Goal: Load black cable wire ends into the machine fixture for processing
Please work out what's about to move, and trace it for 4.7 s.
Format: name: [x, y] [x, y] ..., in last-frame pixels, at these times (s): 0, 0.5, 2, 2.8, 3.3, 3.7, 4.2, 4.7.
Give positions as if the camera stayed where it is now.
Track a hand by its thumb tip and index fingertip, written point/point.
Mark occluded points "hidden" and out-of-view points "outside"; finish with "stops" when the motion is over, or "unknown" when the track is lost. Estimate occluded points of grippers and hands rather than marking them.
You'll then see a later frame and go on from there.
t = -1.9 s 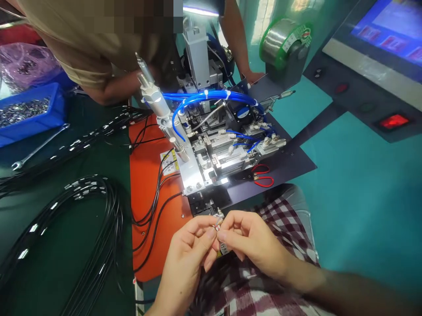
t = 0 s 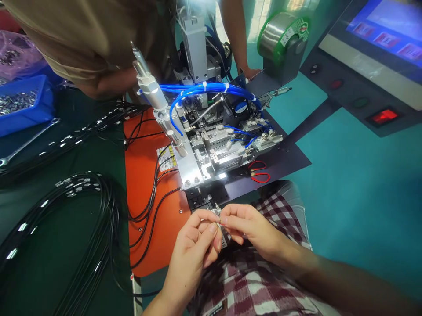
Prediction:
black cable with stripped wire ends: [218, 223] [221, 227] [217, 224] [217, 223] [217, 222] [216, 221] [206, 200] [207, 197]
left hand: [218, 221]/[219, 224] [222, 223]/[221, 233] [216, 222]/[215, 231] [215, 220]/[214, 232] [217, 222]/[214, 228] [215, 220]/[213, 225] [200, 206]/[203, 205] [196, 209]/[205, 199]
right hand: [219, 220]/[225, 228] [228, 226]/[228, 234] [218, 224]/[222, 227] [220, 219]/[221, 223] [222, 219]/[223, 227] [215, 216]/[223, 223] [212, 194]/[218, 200] [210, 194]/[215, 199]

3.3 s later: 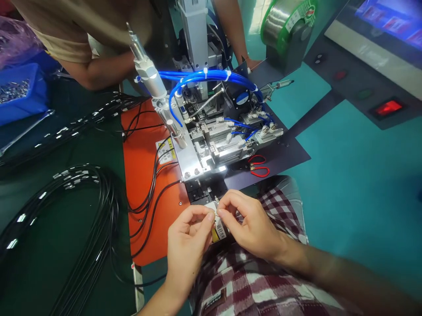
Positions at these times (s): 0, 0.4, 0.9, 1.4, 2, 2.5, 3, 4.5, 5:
black cable with stripped wire ends: [216, 213] [215, 212] [206, 193] stops
left hand: [216, 213]/[213, 219] [214, 211]/[212, 216] [199, 197]/[203, 197] [195, 200]/[204, 191] [194, 203]/[205, 191] [195, 206]/[205, 192] [194, 208]/[204, 192] [195, 202]/[203, 193] [191, 206]/[204, 192]
right hand: [221, 211]/[222, 218] [215, 207]/[222, 214] [212, 187]/[217, 192] [210, 186]/[214, 192] [211, 186]/[213, 191] [212, 187]/[214, 193] [212, 186]/[212, 191] [210, 187]/[211, 192] [210, 186]/[218, 193]

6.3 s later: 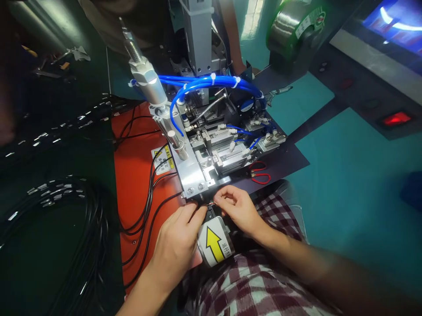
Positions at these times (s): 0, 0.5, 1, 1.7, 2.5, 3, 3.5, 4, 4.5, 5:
left hand: [195, 218]/[206, 208] [196, 218]/[206, 208] [199, 223]/[211, 206] [190, 249]/[185, 221] [180, 242]/[184, 217] [174, 222]/[174, 200] outside outside outside [125, 280]/[129, 233]
right hand: [212, 198]/[216, 202] [213, 196]/[216, 203] [213, 198]/[217, 204] [212, 200]/[217, 206] [247, 187]/[245, 198] [264, 208]/[260, 208] [242, 246]/[244, 238] [226, 284]/[231, 290] unknown

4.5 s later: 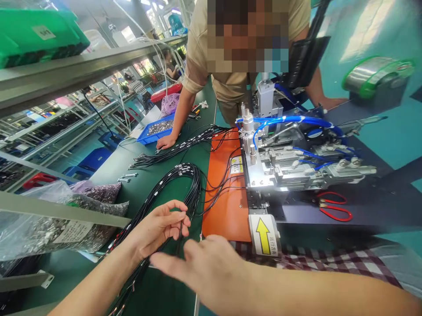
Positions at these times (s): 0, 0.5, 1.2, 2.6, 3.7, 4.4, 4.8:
black cable with stripped wire ends: [181, 226] [217, 273] [284, 274] [272, 218] [277, 212] stops
left hand: [186, 217]/[185, 213] [210, 214]/[215, 193] [220, 176]/[219, 168] [272, 225]/[273, 209] [281, 213]/[277, 216] [279, 209]/[277, 211] [277, 208]/[276, 212]
right hand: [194, 274]/[173, 261] [195, 283]/[207, 280] [270, 278]/[261, 274] [279, 211]/[278, 215] [284, 215]/[286, 222] [276, 209]/[280, 216] [276, 214]/[279, 221]

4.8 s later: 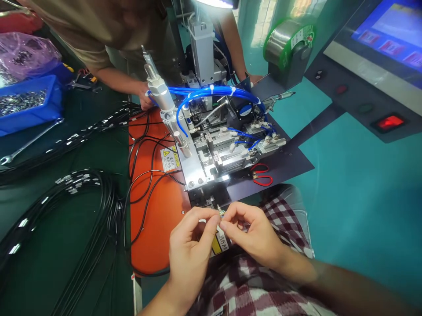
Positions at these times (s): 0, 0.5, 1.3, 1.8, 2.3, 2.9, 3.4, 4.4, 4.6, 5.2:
black cable with stripped wire ends: [218, 219] [217, 212] [220, 212] [224, 217] [220, 213] [215, 212] [215, 214] [216, 216] [217, 215] [209, 203]
left hand: [220, 218]/[220, 221] [213, 208]/[217, 216] [216, 211]/[218, 216] [229, 221]/[228, 224] [220, 215]/[218, 219] [215, 214]/[213, 216] [214, 214]/[213, 216] [217, 215]/[217, 221] [219, 217]/[217, 219] [203, 210]/[207, 211]
right hand: [220, 223]/[224, 228] [227, 213]/[226, 213] [228, 213]/[227, 219] [234, 214]/[233, 218] [225, 207]/[223, 209] [216, 216]/[219, 215] [216, 211]/[218, 215] [220, 214]/[220, 216] [220, 213]/[224, 219] [215, 197]/[222, 204]

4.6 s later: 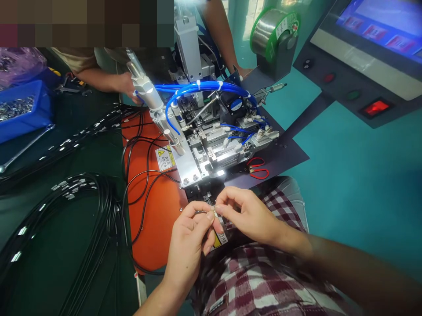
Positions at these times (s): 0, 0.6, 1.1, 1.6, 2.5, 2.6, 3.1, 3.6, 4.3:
black cable with stripped wire ends: [213, 210] [205, 200] [206, 195] stops
left hand: [215, 212]/[213, 214] [199, 207]/[203, 207] [196, 208]/[204, 198] [195, 209]/[204, 198] [195, 211]/[204, 199] [196, 211]/[204, 198] [197, 210]/[204, 198] [198, 207]/[205, 198] [195, 211]/[204, 199]
right hand: [216, 208]/[220, 213] [210, 193]/[219, 199] [208, 191]/[215, 198] [210, 191]/[215, 197] [214, 191]/[214, 195] stops

